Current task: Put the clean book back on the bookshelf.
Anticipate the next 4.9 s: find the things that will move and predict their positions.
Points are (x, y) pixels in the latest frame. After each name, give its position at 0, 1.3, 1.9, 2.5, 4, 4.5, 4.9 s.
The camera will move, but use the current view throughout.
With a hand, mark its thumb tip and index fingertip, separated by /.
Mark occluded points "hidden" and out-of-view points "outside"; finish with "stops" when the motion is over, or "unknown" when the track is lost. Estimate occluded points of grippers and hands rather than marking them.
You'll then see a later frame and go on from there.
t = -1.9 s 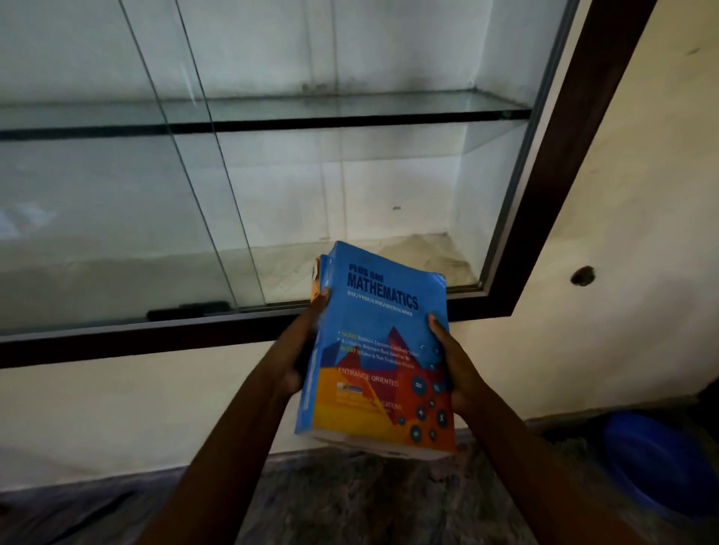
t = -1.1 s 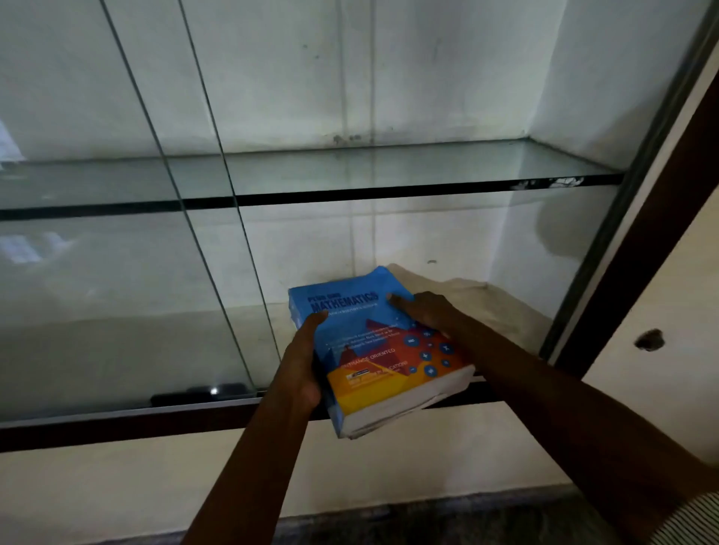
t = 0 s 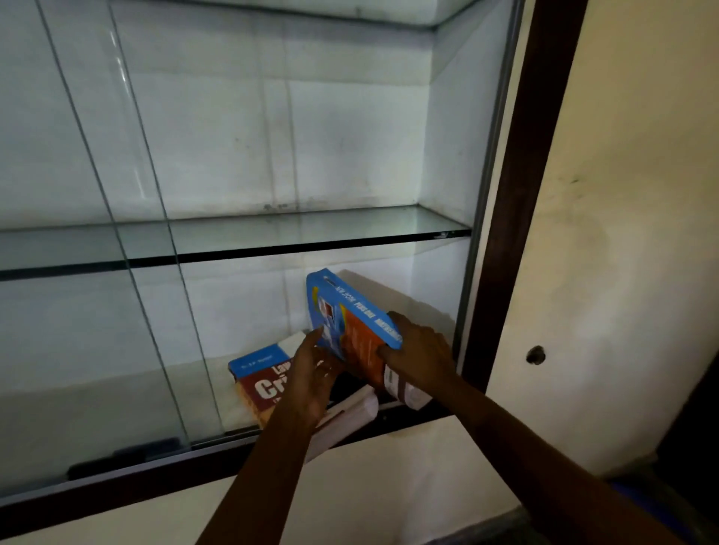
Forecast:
blue and orange Mathematics book: (365, 337) (432, 321) (445, 332) (407, 299) (414, 291) stops
orange Law of Crimes book: (298, 393) (298, 393) (298, 393) (298, 393) (303, 382) (320, 353) (363, 351)
left hand: (330, 327)/(338, 325) (407, 313)/(417, 330) (409, 282)/(421, 293) (396, 270)/(396, 289) (209, 425)/(273, 424) (278, 383)/(295, 387) (336, 339)/(356, 355)
right hand: (376, 343)/(387, 315) (470, 355)/(488, 324) (463, 373)/(483, 347) (399, 323)/(432, 321) (268, 435)/(274, 412) (320, 343)/(327, 317) (384, 367)/(389, 346)

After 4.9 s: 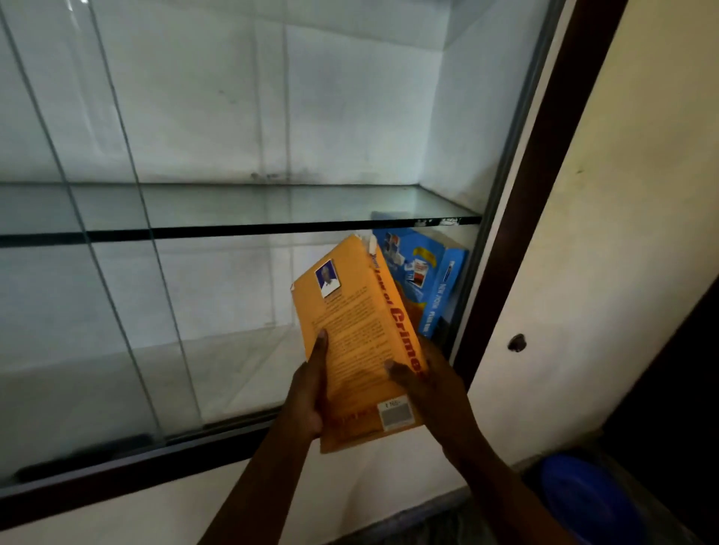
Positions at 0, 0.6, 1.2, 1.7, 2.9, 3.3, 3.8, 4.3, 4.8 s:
orange Law of Crimes book: (359, 343) (378, 297) (388, 291) (382, 299) stops
left hand: (331, 329)/(349, 345) (360, 271)/(358, 273) (378, 295)/(368, 283) (354, 332)/(359, 327) unknown
right hand: (386, 363)/(394, 341) (379, 320)/(405, 303) (378, 321)/(413, 304) (370, 382)/(368, 363) unknown

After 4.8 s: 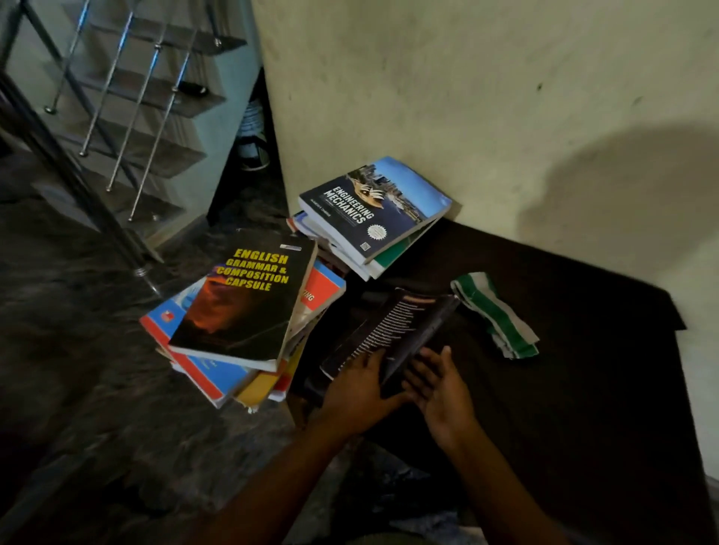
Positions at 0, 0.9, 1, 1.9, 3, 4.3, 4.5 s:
dark purple Cost Accounting book: (388, 337) (351, 330) (345, 329) (682, 495) hidden hidden hidden
black English Grammar book: (247, 298) (251, 297) (251, 295) (520, 378) hidden hidden hidden
left hand: (407, 383)/(382, 347) (245, 292)/(218, 277) (251, 301)/(225, 284) (528, 359)/(539, 354) unknown
right hand: (441, 348)/(415, 352) (364, 342)/(357, 334) (359, 339)/(352, 332) outside unknown

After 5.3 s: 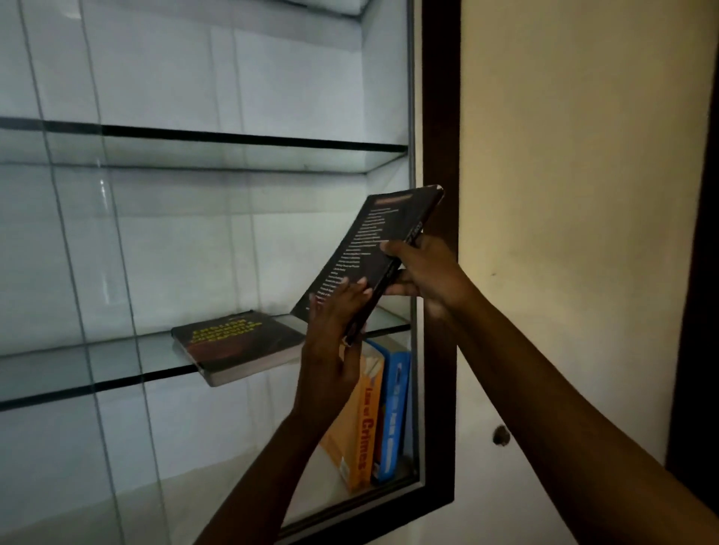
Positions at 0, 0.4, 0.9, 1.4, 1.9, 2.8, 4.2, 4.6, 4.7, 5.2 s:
dark purple Cost Accounting book: (365, 258) (369, 249) (378, 258) (383, 260) (383, 260) (383, 260) (383, 260) hidden hidden hidden
black English Grammar book: (238, 343) (238, 343) (238, 343) (238, 343) (251, 335) (338, 268) (368, 273) hidden hidden hidden
left hand: (371, 325)/(365, 278) (366, 264)/(365, 257) (379, 269)/(380, 271) (252, 310)/(260, 301) (146, 421)/(153, 400) (327, 256)/(326, 259) outside unknown
right hand: (379, 242)/(379, 236) (375, 247)/(383, 229) (382, 296)/(383, 295) (307, 321)/(307, 305) (197, 359)/(191, 332) (350, 288)/(352, 287) outside outside outside unknown

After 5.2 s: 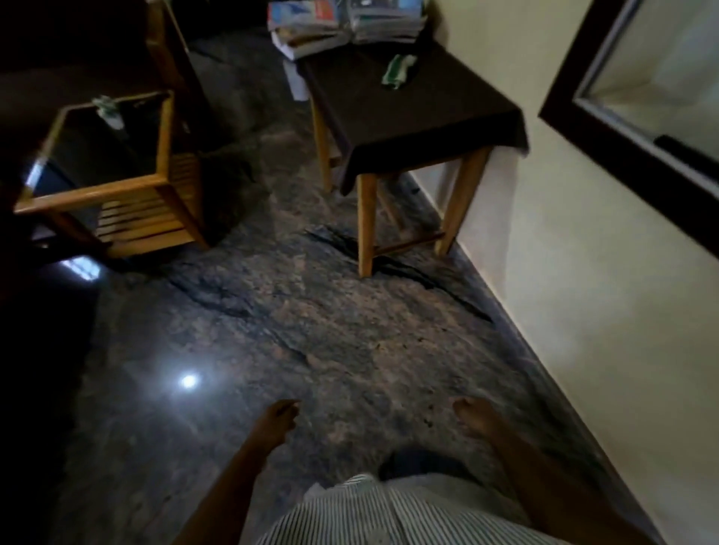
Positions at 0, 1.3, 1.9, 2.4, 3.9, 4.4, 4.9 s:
blue and red Management Accounting book: (303, 12) (303, 12) (305, 15) outside outside (271, 84) (252, 234)
white Family Law book: hidden hidden hidden hidden outside (294, 40) (330, 149)
left hand: (290, 402)/(297, 402) (288, 11)/(289, 3) (298, 18)/(297, 7) outside outside (296, 37)/(303, 38) (338, 145)/(339, 146)
right hand: (443, 390)/(440, 403) (311, 13)/(307, 13) (303, 12)/(305, 10) outside outside/(314, 1) (258, 86)/(271, 96) (239, 236)/(245, 254)

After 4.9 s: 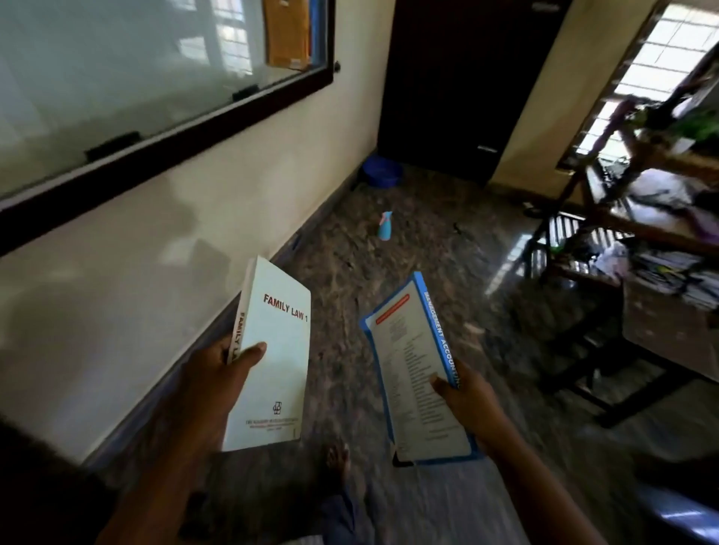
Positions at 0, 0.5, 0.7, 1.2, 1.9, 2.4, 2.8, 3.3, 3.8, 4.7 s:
blue and red Management Accounting book: (418, 373) (400, 168) (384, 112) outside outside outside outside outside stops
white Family Law book: (270, 357) (303, 147) (311, 86) outside outside outside outside outside outside outside
left hand: (263, 343)/(262, 345) (299, 133)/(297, 135) (313, 73)/(307, 74) outside outside outside outside outside outside outside
right hand: (433, 377)/(434, 361) (411, 162)/(411, 157) (396, 104)/(395, 98) outside outside outside outside outside outside outside

